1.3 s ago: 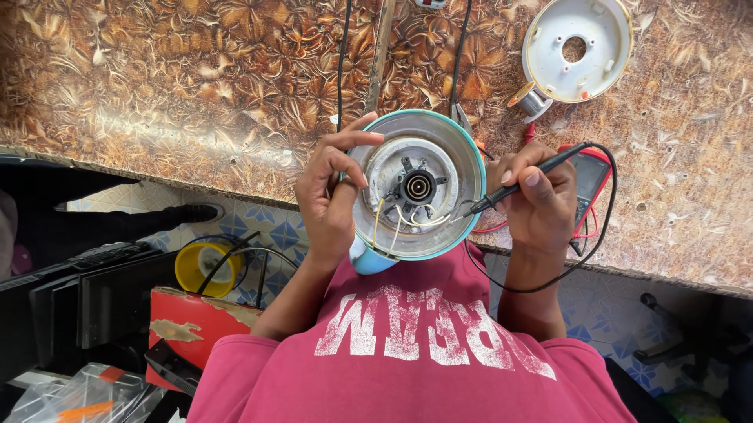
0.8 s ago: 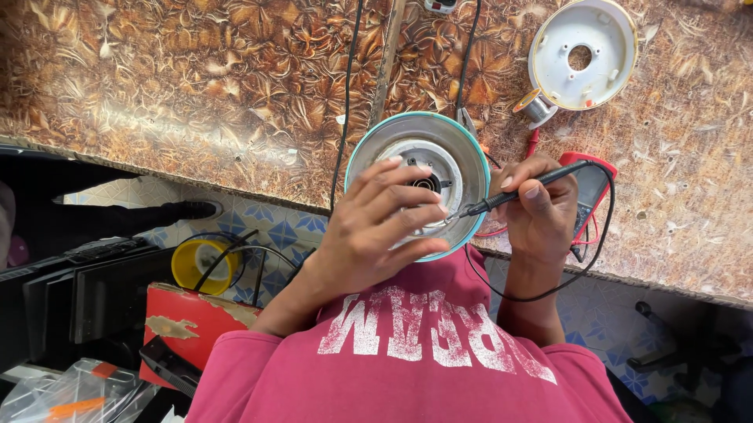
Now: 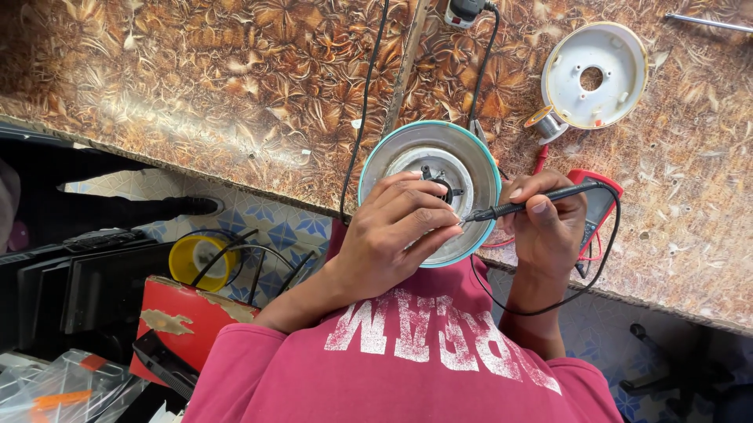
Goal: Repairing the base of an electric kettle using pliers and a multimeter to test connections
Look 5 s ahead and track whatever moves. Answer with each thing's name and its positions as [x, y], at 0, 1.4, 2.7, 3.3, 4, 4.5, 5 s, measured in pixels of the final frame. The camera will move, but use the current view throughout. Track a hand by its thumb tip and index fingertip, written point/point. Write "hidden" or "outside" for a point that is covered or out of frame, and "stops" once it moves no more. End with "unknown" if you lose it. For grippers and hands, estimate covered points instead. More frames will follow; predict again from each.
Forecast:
blue electric kettle: [428, 194] [435, 140] [454, 108] [453, 187] [451, 196] [430, 171] [435, 169]
black multimeter probe: [527, 203] [522, 183] [550, 145] [551, 228] [535, 140] [547, 149] [547, 149]
orange and grey needle-nose pliers: hidden [464, 211] [464, 211] [464, 211] [464, 211] [464, 211] [487, 217]
left hand: [457, 226]/[457, 221] [328, 72]/[323, 75] [443, 79]/[451, 53] [387, 167]/[393, 135] [390, 171]/[408, 132] [364, 167]/[371, 122] [381, 159]/[381, 114]
right hand: [534, 200]/[515, 200] [521, 183]/[509, 179] [540, 136]/[523, 127] [528, 214]/[508, 218] [548, 151]/[546, 131] [449, 250]/[436, 243] [460, 224]/[466, 210]

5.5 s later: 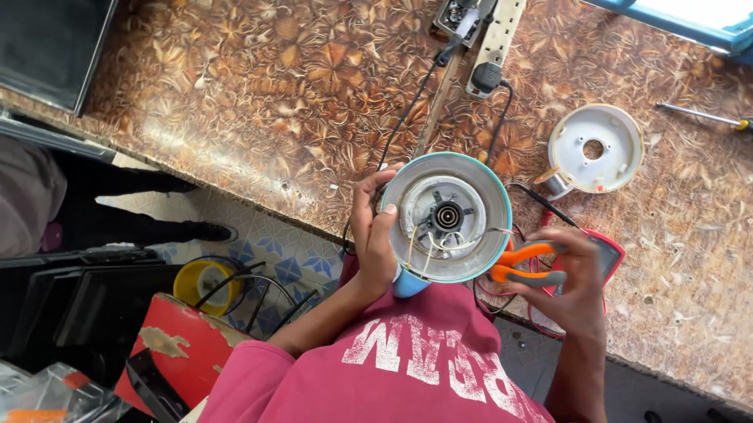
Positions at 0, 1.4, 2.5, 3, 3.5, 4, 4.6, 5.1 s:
blue electric kettle: [445, 219] [464, 208] [467, 224] [466, 220] [467, 220] [464, 233] [469, 226] [449, 210]
orange and grey needle-nose pliers: [518, 266] [563, 252] [510, 224] [503, 224] [502, 225] [474, 236] [543, 233] [590, 205]
left hand: [390, 206]/[395, 178] [408, 197]/[431, 192] [426, 204]/[451, 206] [423, 204]/[448, 203] [422, 207]/[447, 207] [432, 213]/[458, 213] [429, 207]/[455, 210] [393, 206]/[415, 206]
right hand: [513, 288]/[549, 235] [642, 267]/[663, 254] [572, 231]/[558, 216] [563, 236]/[555, 222] [563, 238]/[562, 195] [571, 250]/[526, 255] [675, 239]/[628, 217] [636, 202]/[657, 204]

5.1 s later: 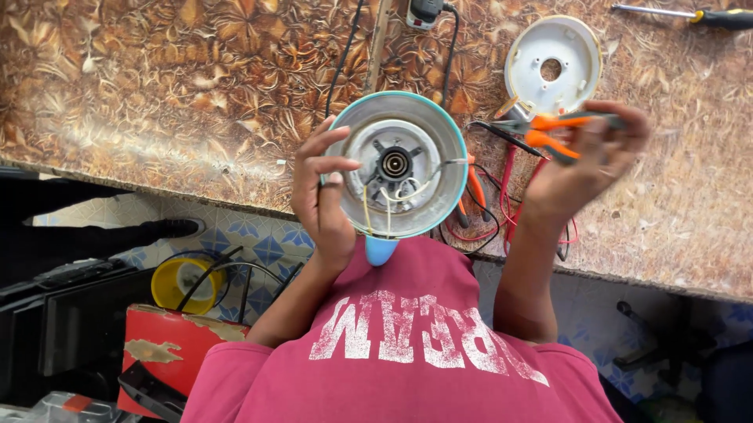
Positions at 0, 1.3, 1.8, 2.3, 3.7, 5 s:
blue electric kettle: [397, 167] [408, 164] [409, 169] [417, 176] stops
black multimeter probe: [508, 137] [504, 138] [526, 84] [590, 47] [460, 194] [457, 192]
orange and grey needle-nose pliers: [548, 132] [490, 146] stops
left hand: [333, 174]/[357, 170] [348, 168]/[367, 173] [346, 174]/[368, 175] [352, 181]/[376, 185] [359, 175]/[389, 181] [358, 176]/[388, 182]
right hand: [596, 119]/[617, 117] [508, 156]/[515, 151] [519, 94]/[532, 93] [576, 49]/[554, 46] [431, 192]/[427, 189] [427, 195]/[423, 190]

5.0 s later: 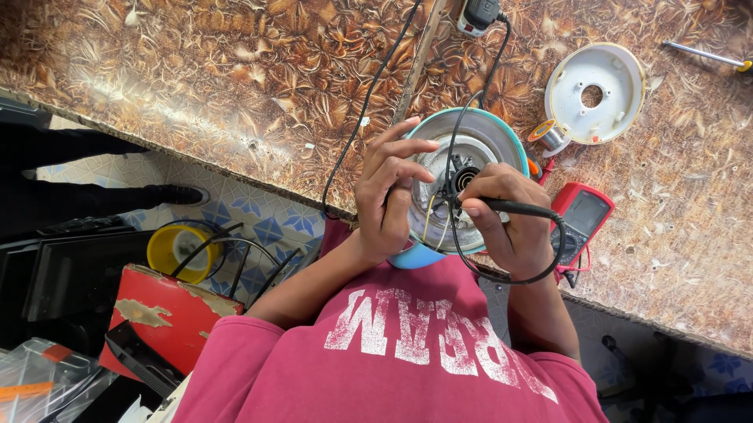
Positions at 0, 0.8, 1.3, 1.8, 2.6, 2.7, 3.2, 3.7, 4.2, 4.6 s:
black multimeter probe: [504, 206] [499, 211] [501, 212] [501, 211] [501, 217] [506, 216] [501, 216] [499, 218] [498, 219] [514, 219]
left hand: [402, 173]/[431, 185] [401, 173]/[429, 184] [401, 173]/[430, 184] [402, 173]/[430, 185] [401, 172]/[429, 183] [401, 172]/[429, 183] [400, 172]/[428, 183] [400, 172]/[428, 183] [400, 172]/[428, 183] [399, 169]/[448, 167]
right hand: [470, 203]/[463, 198] [466, 207]/[459, 199] [466, 209]/[460, 203] [466, 210]/[458, 203] [466, 214]/[457, 202] [468, 214]/[458, 201] [467, 216]/[457, 202] [469, 219]/[456, 206] [466, 220]/[456, 206] [479, 219]/[465, 204]

